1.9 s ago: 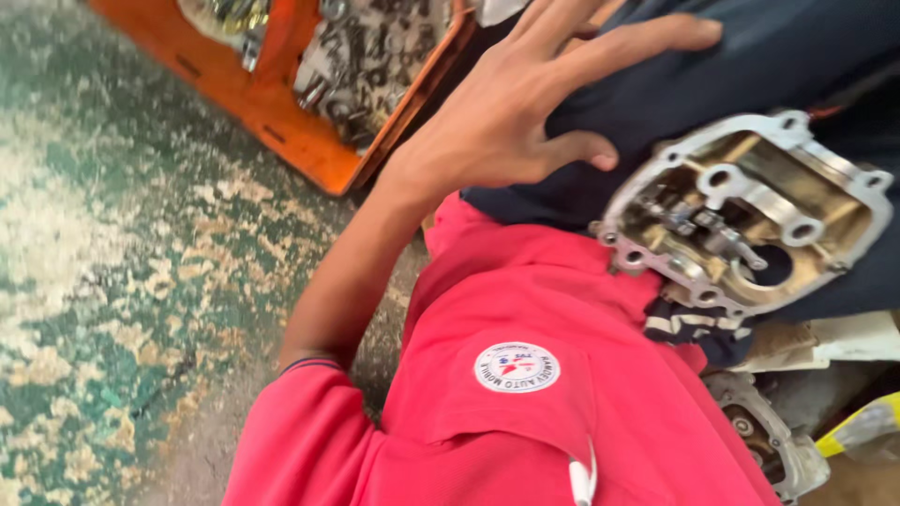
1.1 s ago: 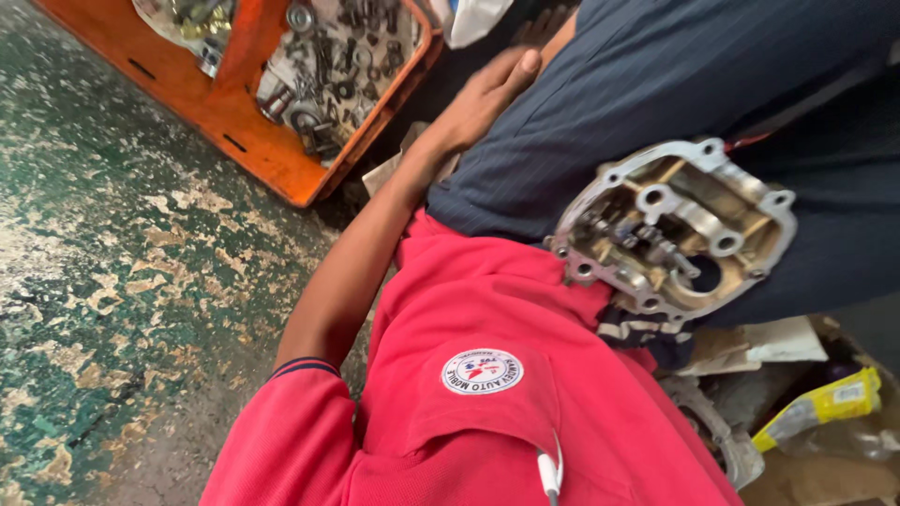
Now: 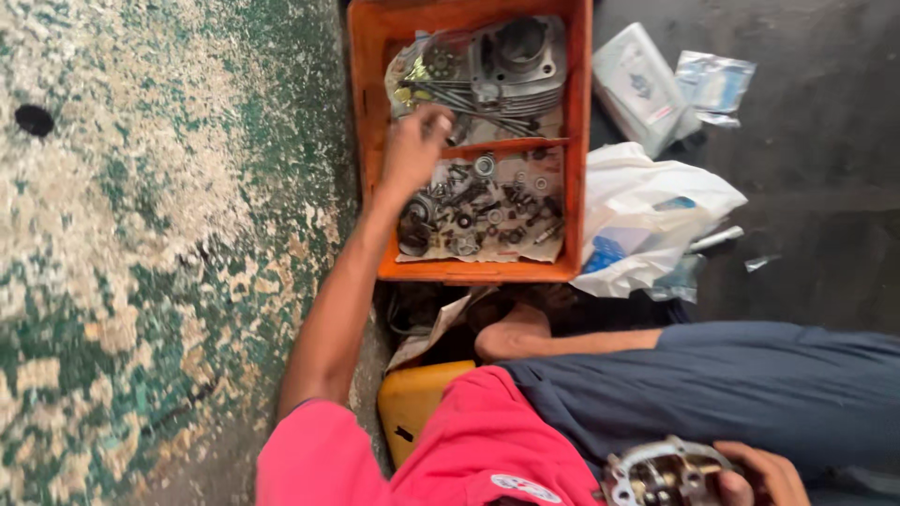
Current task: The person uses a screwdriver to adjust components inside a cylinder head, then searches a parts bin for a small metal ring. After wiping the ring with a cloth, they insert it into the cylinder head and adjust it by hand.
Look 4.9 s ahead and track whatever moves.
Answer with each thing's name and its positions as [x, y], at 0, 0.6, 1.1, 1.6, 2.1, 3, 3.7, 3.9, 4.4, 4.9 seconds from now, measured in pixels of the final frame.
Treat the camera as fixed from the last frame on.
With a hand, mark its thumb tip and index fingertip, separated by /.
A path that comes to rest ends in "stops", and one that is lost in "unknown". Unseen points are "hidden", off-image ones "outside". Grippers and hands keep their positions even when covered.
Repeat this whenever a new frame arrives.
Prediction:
aluminium rocker cover: [681, 485] [686, 491] [690, 495] [696, 497] outside outside outside outside [672, 502] [719, 478]
small steel cylindrical pin: hidden hidden [444, 145] [510, 232] [501, 226] stops
silver piston: [400, 134] [400, 134] [400, 134] [400, 134] hidden hidden [478, 156] [470, 203] stops
left hand: [452, 122]/[455, 122] [462, 133]/[452, 100] [457, 154]/[446, 133] [521, 241]/[512, 215] [405, 134]/[413, 90] [403, 154]/[407, 115] [475, 193]/[488, 140] [497, 230]/[468, 184] [488, 226]/[449, 168] [494, 211]/[452, 172]

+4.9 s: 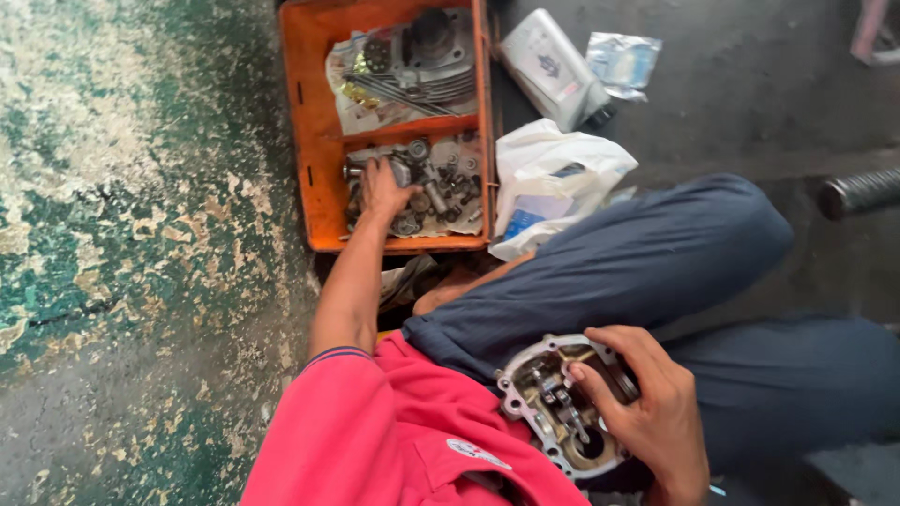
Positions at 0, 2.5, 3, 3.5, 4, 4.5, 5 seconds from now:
aluminium rocker cover: [570, 403] [565, 384] [561, 378] [566, 385] [571, 389] [587, 394] [596, 401]
finned engine cylinder block: [433, 56] hidden [411, 70] [415, 165] [439, 190] [451, 187] [454, 189]
right hand: [578, 366]/[598, 335] [594, 324]/[613, 317] [584, 319]/[605, 309] [587, 326]/[610, 317] [598, 331]/[618, 327] [614, 336]/[633, 331] [621, 341]/[641, 338]

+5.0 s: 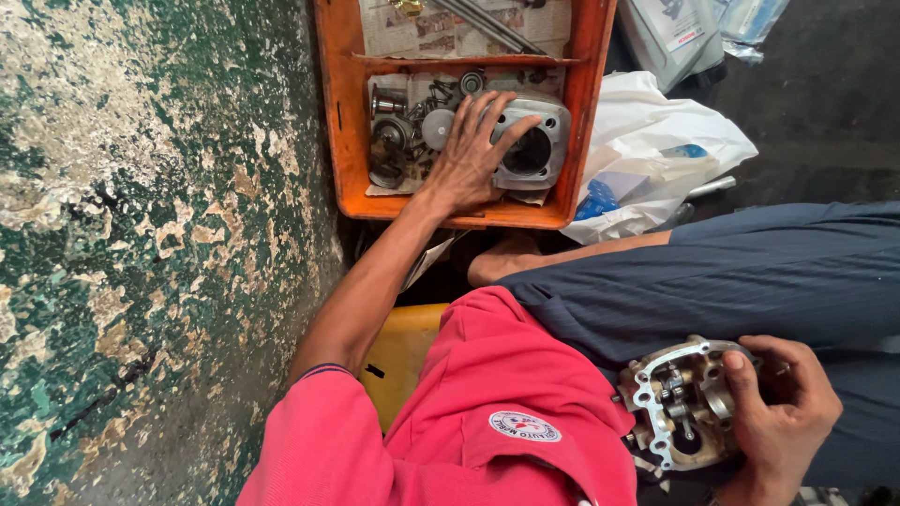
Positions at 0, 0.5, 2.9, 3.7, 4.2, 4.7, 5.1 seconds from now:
bunch of long steel bolts: [485, 22] [485, 22] outside outside stops
newspaper sheet: [461, 28] [461, 28] [461, 28] outside outside stops
left hand: [491, 175]/[536, 115] [485, 184]/[536, 126] outside [401, 38]/[407, 34] outside unknown
right hand: [729, 353]/[747, 350] [735, 354]/[750, 356] [735, 372]/[740, 377] [733, 368]/[736, 373] [734, 367]/[737, 371] stops

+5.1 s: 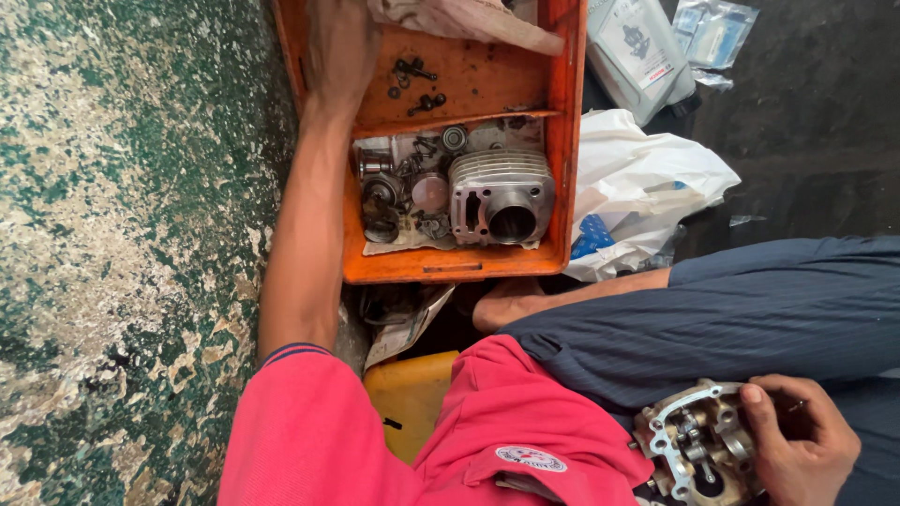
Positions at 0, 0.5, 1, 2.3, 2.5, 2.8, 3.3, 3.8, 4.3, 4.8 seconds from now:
newspaper sheet: [455, 46] [459, 52] [449, 51] [479, 53] [484, 57] [477, 62] [452, 72] stops

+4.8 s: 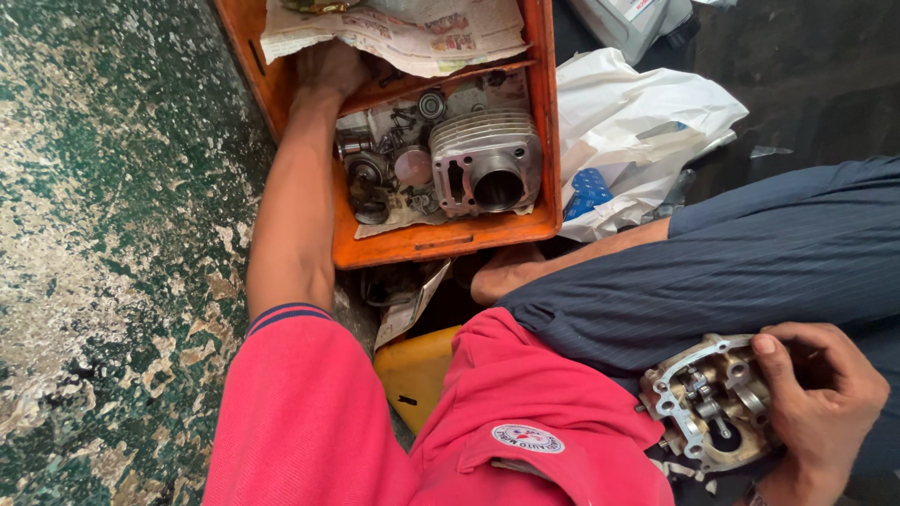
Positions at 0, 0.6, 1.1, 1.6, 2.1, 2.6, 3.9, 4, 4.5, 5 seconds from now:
aluminium rocker cover: [710, 403] [711, 403] [716, 404] [732, 399] [759, 411] [708, 399] [708, 410] stops
newspaper sheet: [415, 31] [406, 28] [410, 25] outside [420, 26] [417, 5] [435, 35] stops
left hand: [371, 61]/[361, 26] [374, 37]/[376, 36] [357, 71]/[360, 61] [361, 1]/outside [340, 37]/[346, 17] [332, 18]/outside outside outside outside outside
right hand: [760, 332]/[769, 338] [763, 335]/[770, 338] [769, 339]/[772, 340] [786, 345]/[792, 352] [819, 360]/[830, 375] [762, 342]/[768, 347] outside outside outside [882, 412]/outside

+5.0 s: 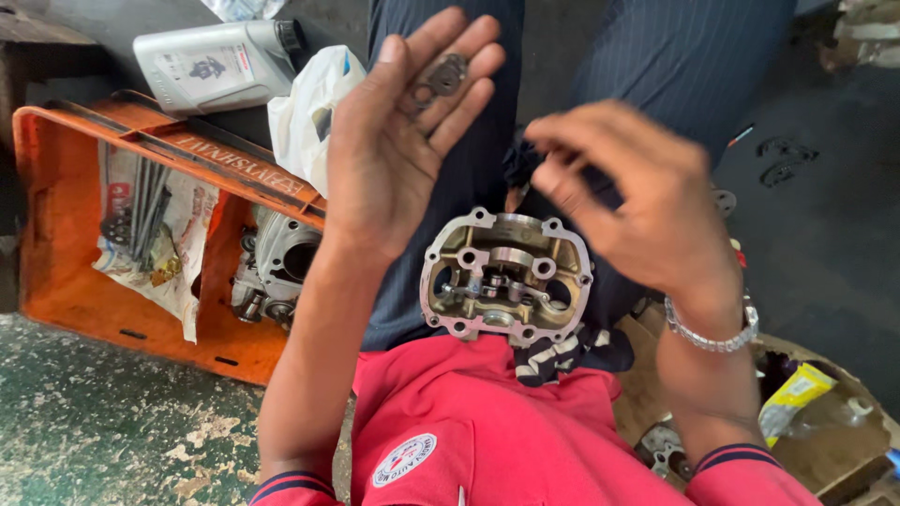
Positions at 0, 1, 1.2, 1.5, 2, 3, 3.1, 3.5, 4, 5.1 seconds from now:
aluminium rocker cover: [506, 277] [506, 277] [506, 277] [501, 279] [500, 290] [801, 487] [814, 454] [735, 381] [727, 370] [783, 467]
bunch of small metal washers: [443, 77] hidden hidden hidden hidden hidden hidden hidden hidden [572, 334]
black and white striped cloth: [562, 354] [562, 354] [562, 354] [562, 354] [562, 354] [562, 354] [562, 354] [562, 354] [562, 354] [614, 455]
left hand: [381, 45]/[453, 19] [134, 238]/[149, 239] [196, 247]/[202, 246] [123, 226]/[150, 233] [255, 127]/[294, 156] [536, 283]/[520, 320] [521, 273]/[508, 309] [493, 228]/[483, 264] [500, 246]/[499, 279] [535, 318]/[591, 293]
right hand: [535, 169]/[537, 128] [600, 140]/[602, 138] [570, 175]/[581, 164] [510, 281]/[507, 200] [486, 288]/[479, 214] [803, 457]/[811, 442] [832, 432]/[848, 426] [734, 376]/[776, 371] [718, 383]/[766, 368] [607, 451]/[612, 422]

